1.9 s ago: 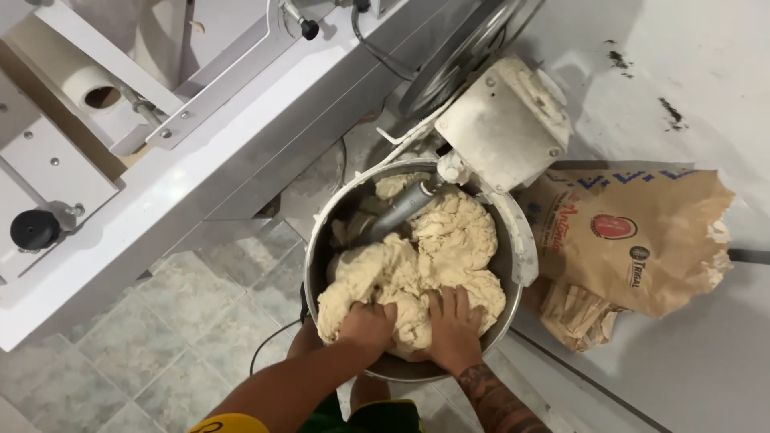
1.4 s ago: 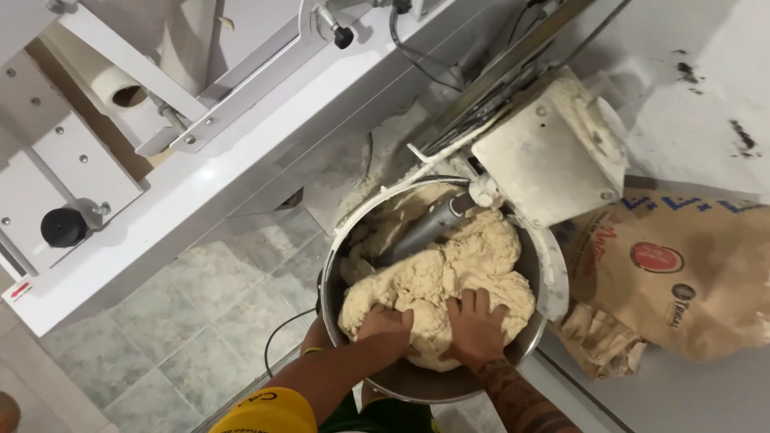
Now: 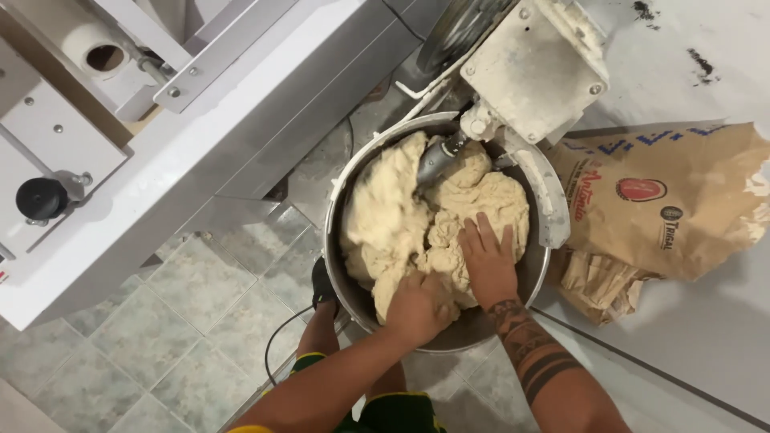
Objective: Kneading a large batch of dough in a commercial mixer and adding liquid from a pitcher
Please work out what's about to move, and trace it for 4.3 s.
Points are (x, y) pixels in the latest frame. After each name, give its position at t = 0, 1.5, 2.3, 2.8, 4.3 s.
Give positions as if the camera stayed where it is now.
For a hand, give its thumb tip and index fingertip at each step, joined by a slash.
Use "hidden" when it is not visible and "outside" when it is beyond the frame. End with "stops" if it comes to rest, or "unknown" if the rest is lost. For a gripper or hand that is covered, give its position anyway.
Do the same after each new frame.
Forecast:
left hand: (447, 308)/(431, 285) (430, 335)/(402, 332) (463, 320)/(447, 312) (493, 313)/(471, 296) (298, 235)/(298, 233)
right hand: (478, 253)/(464, 232) (431, 329)/(445, 293) (461, 295)/(465, 296) (467, 272)/(475, 274) (487, 243)/(482, 229)

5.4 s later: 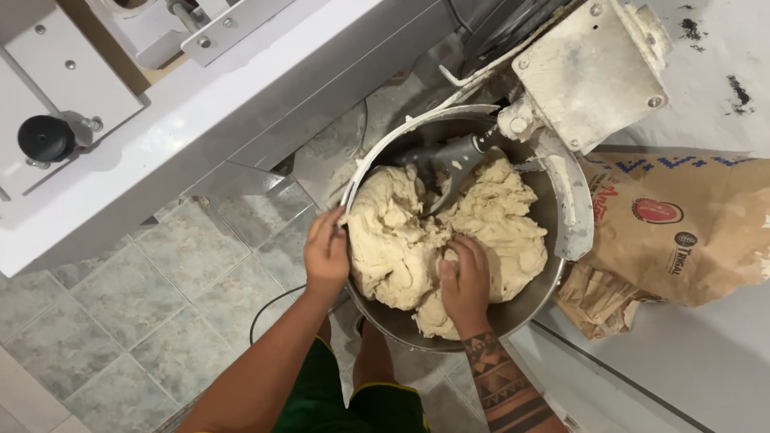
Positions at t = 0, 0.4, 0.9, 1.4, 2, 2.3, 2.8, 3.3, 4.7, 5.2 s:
large mass of pale dough: (443, 247) (449, 243) (463, 242) (462, 244) (448, 230) (442, 240) (443, 236) (449, 232) (440, 219) (434, 231)
left hand: (341, 232)/(345, 210) (366, 262)/(370, 254) (439, 266)/(431, 251) (436, 348)/(413, 282) (413, 303)/(403, 290) (421, 288)/(411, 294) (434, 296)/(424, 298) (478, 324)/(453, 295) (457, 285)/(452, 284) (481, 297)/(468, 291)
right hand: (444, 259)/(449, 242) (455, 275)/(458, 256) (464, 289)/(475, 263) (452, 320)/(498, 277) (462, 297)/(479, 249) (470, 269)/(474, 251) (484, 240)/(482, 222) (489, 249)/(490, 228) (465, 225)/(478, 248) (472, 227)/(481, 241)

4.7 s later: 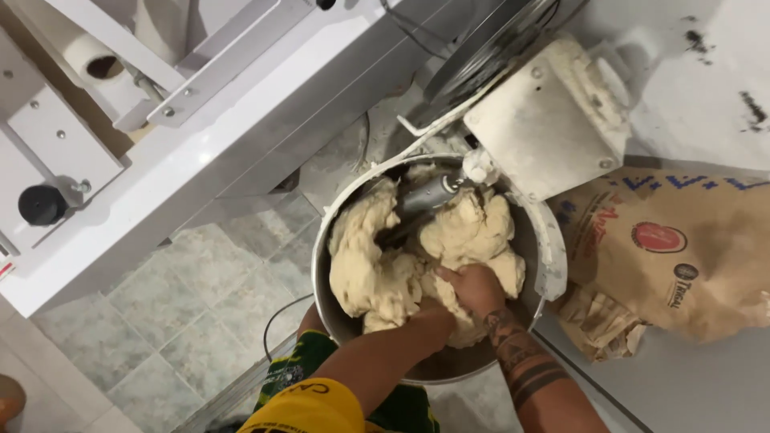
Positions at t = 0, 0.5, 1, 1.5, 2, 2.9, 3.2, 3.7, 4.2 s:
large mass of pale dough: (421, 259) (416, 270) (418, 281) (430, 276) (430, 279) (424, 280) (422, 286) (428, 278) (420, 265)
left hand: (441, 322)/(437, 320) (463, 336)/(452, 329) (388, 357)/(391, 312) (400, 374)/(396, 338) (443, 362)/(423, 353) (430, 304)/(428, 276) (385, 296)/(367, 259) (387, 365)/(369, 316) (393, 326)/(386, 329)
right hand: (440, 271)/(455, 292) (449, 271)/(461, 283) (455, 295)/(467, 306) (476, 297)/(456, 336) (471, 274)/(449, 311) (457, 271)/(461, 289) (467, 279)/(463, 297) (428, 296)/(433, 340) (425, 286)/(436, 315)

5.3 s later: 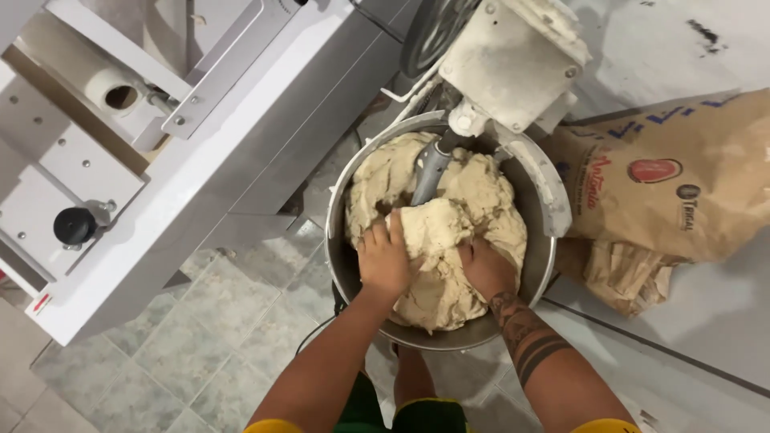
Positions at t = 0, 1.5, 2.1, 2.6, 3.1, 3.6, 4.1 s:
left hand: (423, 260)/(391, 210) (443, 308)/(434, 311) (445, 311)/(442, 286) (475, 318)/(467, 304) (496, 314)/(485, 309) (497, 329)/(491, 326) (400, 332)/(410, 324)
right hand: (459, 245)/(472, 259) (464, 288)/(463, 272) (473, 279)/(467, 254) (459, 230)/(460, 229) (419, 257)/(437, 262) (458, 232)/(466, 251) (427, 306)/(442, 317)

